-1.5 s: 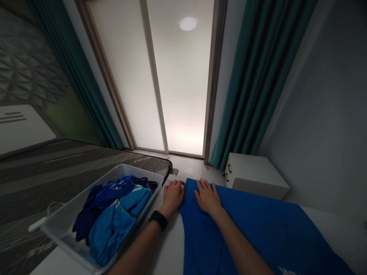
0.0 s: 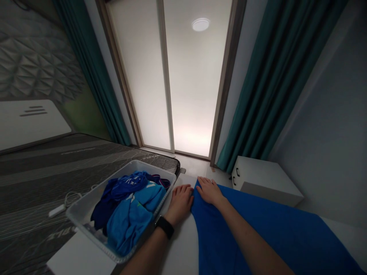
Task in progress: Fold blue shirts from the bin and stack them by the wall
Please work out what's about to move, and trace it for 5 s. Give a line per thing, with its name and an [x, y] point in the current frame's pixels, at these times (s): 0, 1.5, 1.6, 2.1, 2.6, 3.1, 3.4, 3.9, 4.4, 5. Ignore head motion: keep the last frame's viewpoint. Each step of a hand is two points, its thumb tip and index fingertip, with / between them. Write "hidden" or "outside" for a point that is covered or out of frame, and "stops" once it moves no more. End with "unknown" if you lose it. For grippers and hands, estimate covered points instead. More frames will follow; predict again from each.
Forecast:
blue T-shirt with white logo: [267, 241] [282, 262] [282, 264] [283, 264] [284, 267] [283, 266] [289, 273] outside outside outside
left hand: [192, 197]/[194, 192] [198, 202]/[197, 194] [197, 203]/[196, 194] [196, 205]/[195, 194] [219, 249]/[218, 217] [209, 243]/[206, 212] [210, 243]/[212, 217] [215, 265]/[215, 224] outside/[222, 264] [205, 257]/[207, 228]
right hand: [198, 186]/[197, 178] [220, 232]/[217, 212] [220, 236]/[218, 213] [220, 237]/[218, 213] [223, 234]/[223, 211] [225, 235]/[225, 211] [224, 250]/[221, 220] outside outside outside/[261, 257]

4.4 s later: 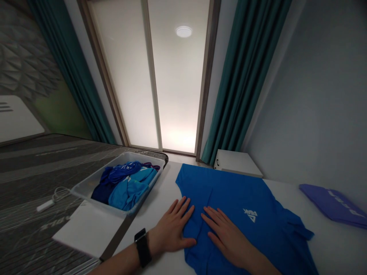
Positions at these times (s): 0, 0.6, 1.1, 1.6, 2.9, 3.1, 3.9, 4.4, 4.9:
blue T-shirt with white logo: [232, 212] [232, 213] [231, 218] [230, 219] [223, 205] [224, 204] [224, 201] [225, 201] [231, 200]
left hand: [195, 245]/[197, 207] [186, 205]/[188, 190] [196, 226]/[200, 203] [203, 247]/[211, 218] [286, 208]/[290, 206] [285, 205]/[289, 206] [287, 211]/[289, 211] [282, 205]/[284, 209] [284, 197]/[284, 198]
right hand: [208, 233]/[200, 213] [227, 217]/[222, 203] [230, 219]/[226, 200] [224, 232]/[220, 210] [306, 214]/[292, 205] [296, 204]/[286, 201] [299, 210]/[290, 203] [303, 225]/[305, 225] [321, 213]/[318, 204]

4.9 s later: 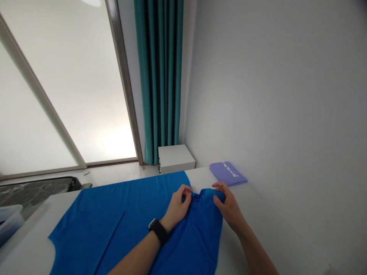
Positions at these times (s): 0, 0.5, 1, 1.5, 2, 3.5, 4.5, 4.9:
left hand: [192, 192]/[193, 192] [187, 183]/[188, 192] [187, 193]/[185, 187] [175, 195]/[182, 191] [177, 196]/[181, 197] [181, 190]/[184, 188] [178, 196]/[182, 192] [179, 194]/[183, 191]
right hand: [214, 196]/[213, 188] [212, 201]/[209, 186] [202, 198]/[195, 196] [192, 200]/[182, 195] [188, 197]/[183, 192] [192, 197]/[188, 199] [201, 224]/[195, 226] [208, 258]/[201, 243]

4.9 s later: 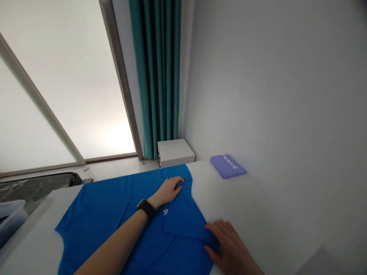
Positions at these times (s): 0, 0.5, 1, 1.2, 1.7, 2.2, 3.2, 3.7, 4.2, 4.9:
blue T-shirt with white logo: [139, 220] [140, 219] [140, 218] [140, 218] [141, 216] [142, 217] [146, 222] [146, 225] [146, 230] [145, 231]
left hand: [181, 186]/[185, 183] [182, 186]/[183, 182] [181, 185]/[183, 180] [180, 186]/[182, 183] [183, 188]/[184, 187] [180, 188]/[182, 187] [175, 204]/[175, 179] [159, 233]/[169, 222] [127, 217]/[131, 220] [161, 213]/[162, 218]
right hand: [210, 243]/[204, 230] [210, 219]/[203, 217] [195, 186]/[188, 185] [195, 183]/[191, 184] [197, 185]/[187, 184] [195, 186]/[189, 185] [188, 186]/[187, 184] [186, 184]/[184, 182] [176, 189]/[176, 187] [179, 184]/[175, 180]

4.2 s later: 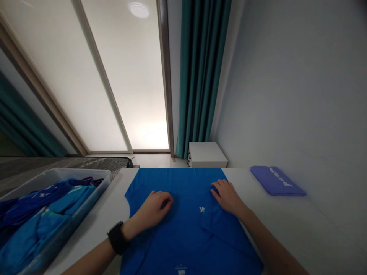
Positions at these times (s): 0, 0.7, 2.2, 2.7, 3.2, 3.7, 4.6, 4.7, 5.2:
blue T-shirt with white logo: [185, 218] [184, 218] [182, 222] [180, 225] [179, 226] [178, 225] [179, 214] stops
left hand: [173, 202]/[175, 205] [201, 208]/[201, 212] [153, 201]/[161, 189] [150, 250]/[160, 218] unknown
right hand: [212, 190]/[211, 188] [215, 185]/[211, 180] [215, 191]/[209, 185] [206, 217]/[199, 203] [208, 249]/[201, 219] [207, 252]/[200, 222] [223, 188]/[227, 190] stops

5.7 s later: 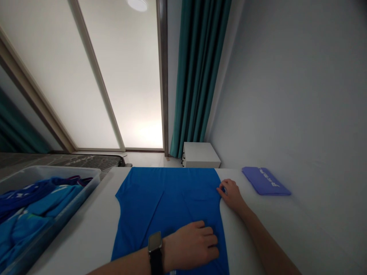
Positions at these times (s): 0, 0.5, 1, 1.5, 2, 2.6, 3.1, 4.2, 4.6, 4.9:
left hand: [216, 255]/[209, 255] [220, 263]/[213, 258] [183, 190]/[182, 193] [184, 193]/[182, 195] [220, 212]/[224, 197] [221, 209]/[219, 190] [222, 209]/[217, 189] [223, 220]/[222, 198] [219, 215]/[222, 199] [221, 222]/[223, 202]
right hand: [218, 188]/[220, 190] [218, 187]/[219, 190] [218, 189]/[218, 190] [219, 187]/[218, 189] [231, 192]/[220, 186] [224, 191]/[220, 189] [221, 189]/[223, 191] [223, 265]/[218, 257] outside/[218, 272] outside

